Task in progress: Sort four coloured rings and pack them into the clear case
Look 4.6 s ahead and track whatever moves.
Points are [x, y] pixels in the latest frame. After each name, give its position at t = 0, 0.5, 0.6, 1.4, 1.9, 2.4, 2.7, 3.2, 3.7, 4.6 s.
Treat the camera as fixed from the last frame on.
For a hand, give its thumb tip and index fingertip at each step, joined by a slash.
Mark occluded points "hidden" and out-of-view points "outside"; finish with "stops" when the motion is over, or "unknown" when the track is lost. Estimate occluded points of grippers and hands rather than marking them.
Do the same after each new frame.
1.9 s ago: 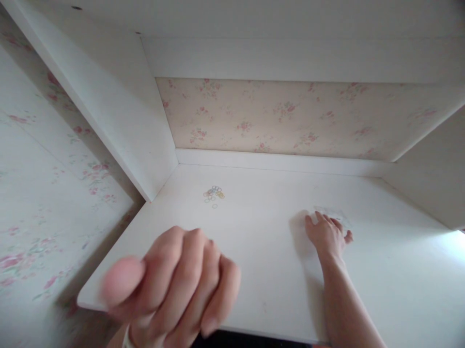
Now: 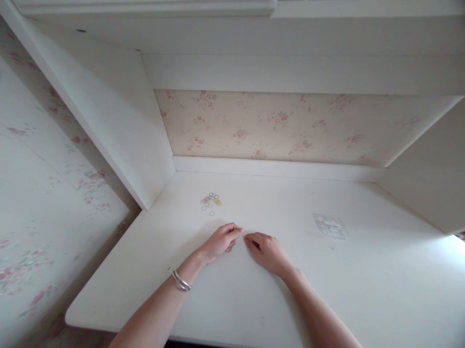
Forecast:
bunch of small coloured rings: [211, 201] [217, 197] [218, 199] [244, 217] [246, 217] [250, 218] stops
left hand: [243, 230]/[239, 237] [220, 202]/[217, 195] [221, 202]/[220, 195] [240, 209]/[247, 208] [250, 220]/[252, 216] [253, 211]/[256, 212] [246, 211]/[251, 205] [238, 215]/[244, 214] [234, 225]/[239, 225] [245, 225]/[248, 220]
right hand: [250, 240]/[244, 242] [251, 240]/[246, 243] [252, 240]/[246, 244] [254, 237]/[249, 241] [256, 233]/[251, 224] [265, 226]/[261, 220] [269, 224]/[265, 218] [283, 208]/[284, 201] [279, 205]/[279, 203] [279, 219]/[269, 212]

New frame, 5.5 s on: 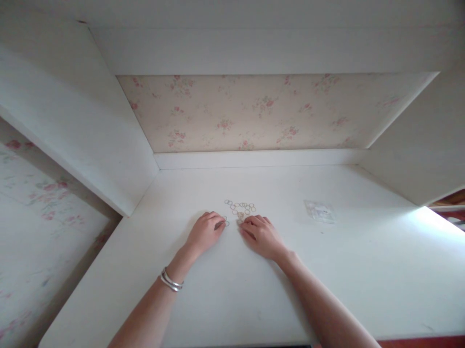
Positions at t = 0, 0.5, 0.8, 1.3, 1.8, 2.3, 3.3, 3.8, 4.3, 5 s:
red ring: hidden hidden hidden hidden hidden hidden hidden [231, 209] [231, 234] [230, 237]
left hand: [225, 223]/[227, 223] [236, 227]/[237, 218] [231, 228]/[231, 218] [228, 232]/[222, 237] [227, 231]/[222, 237] [227, 231]/[222, 237] [229, 215]/[233, 212] [232, 213]/[232, 216] [229, 235]/[230, 239] [230, 239]/[232, 241]
right hand: [244, 230]/[240, 228] [257, 220]/[254, 220] [255, 219]/[249, 216] [260, 219]/[255, 218] [241, 220]/[238, 219] [245, 222]/[241, 223] [253, 220]/[249, 221] [248, 223]/[245, 212] [250, 221]/[247, 221] [250, 222]/[247, 223]

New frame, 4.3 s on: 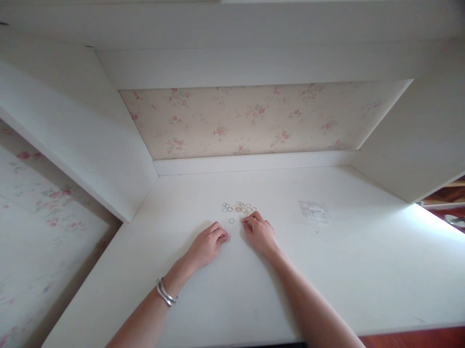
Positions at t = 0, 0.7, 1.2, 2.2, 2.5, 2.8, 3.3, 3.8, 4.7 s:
green ring: hidden hidden hidden [241, 223] [241, 223] [241, 223] [243, 223] [244, 223] [235, 237]
left hand: [227, 237]/[228, 241] [228, 241]/[229, 243] [228, 241]/[230, 243] [219, 226]/[220, 228] stops
right hand: [247, 222]/[244, 223] [246, 223]/[244, 225] [248, 222]/[243, 222] [230, 240]/[225, 242] [229, 242]/[225, 241] [229, 241]/[225, 243] [238, 231]/[234, 234] [246, 226]/[244, 230] [238, 238]/[235, 242]

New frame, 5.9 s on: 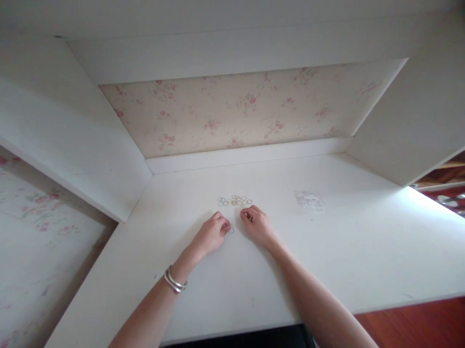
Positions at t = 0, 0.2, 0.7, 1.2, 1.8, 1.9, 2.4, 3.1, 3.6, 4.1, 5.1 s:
green ring: hidden hidden hidden hidden [220, 205] [220, 205] [219, 205] [227, 217] [228, 231] stops
left hand: [228, 226]/[230, 230] [230, 230]/[233, 235] [234, 234]/[234, 234] [231, 233]/[234, 238] [221, 223]/[223, 224] [215, 220]/[217, 222] [210, 218]/[213, 218] stops
right hand: [244, 214]/[240, 216] [243, 214]/[240, 216] [243, 214]/[240, 216] [243, 214]/[240, 216] [242, 215]/[240, 217] [242, 215]/[240, 217] [226, 213]/[222, 207] [232, 218]/[231, 221] [233, 232]/[231, 234] stops

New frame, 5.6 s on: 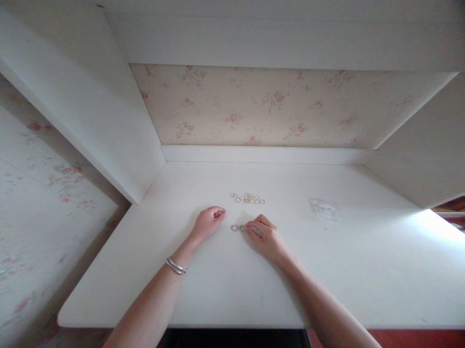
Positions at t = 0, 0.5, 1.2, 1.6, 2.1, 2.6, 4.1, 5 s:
yellow ring: [256, 201] [256, 202] [252, 223] [249, 227] stops
yellow ring: hidden hidden [252, 201] [252, 201] [252, 201] [256, 211] [250, 227] [250, 227]
left hand: [226, 213]/[227, 213] [226, 213]/[227, 214] [225, 213]/[227, 214] [225, 213]/[227, 214] [226, 213]/[227, 214] [226, 213]/[227, 214] [245, 209]/[245, 210] [250, 200]/[249, 203]
right hand: [248, 227]/[245, 227] [258, 212]/[256, 202] [255, 224]/[251, 226] [254, 228]/[250, 231] [258, 216]/[254, 211] [260, 213]/[256, 214] [268, 209]/[264, 210] [269, 209]/[264, 209]

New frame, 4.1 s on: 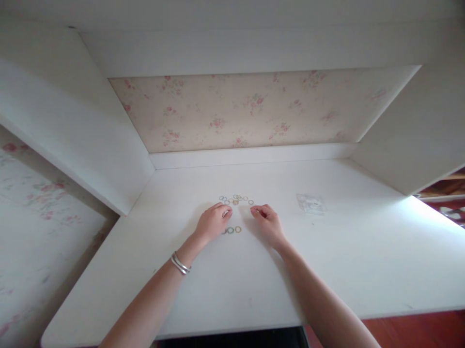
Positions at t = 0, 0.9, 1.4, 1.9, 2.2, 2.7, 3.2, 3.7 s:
left hand: [231, 211]/[232, 212] [238, 202]/[237, 204] [236, 203]/[236, 204] [234, 201]/[235, 201] [238, 225]/[239, 227] [240, 231]/[240, 232] [240, 232]/[240, 235] [217, 219]/[218, 220]

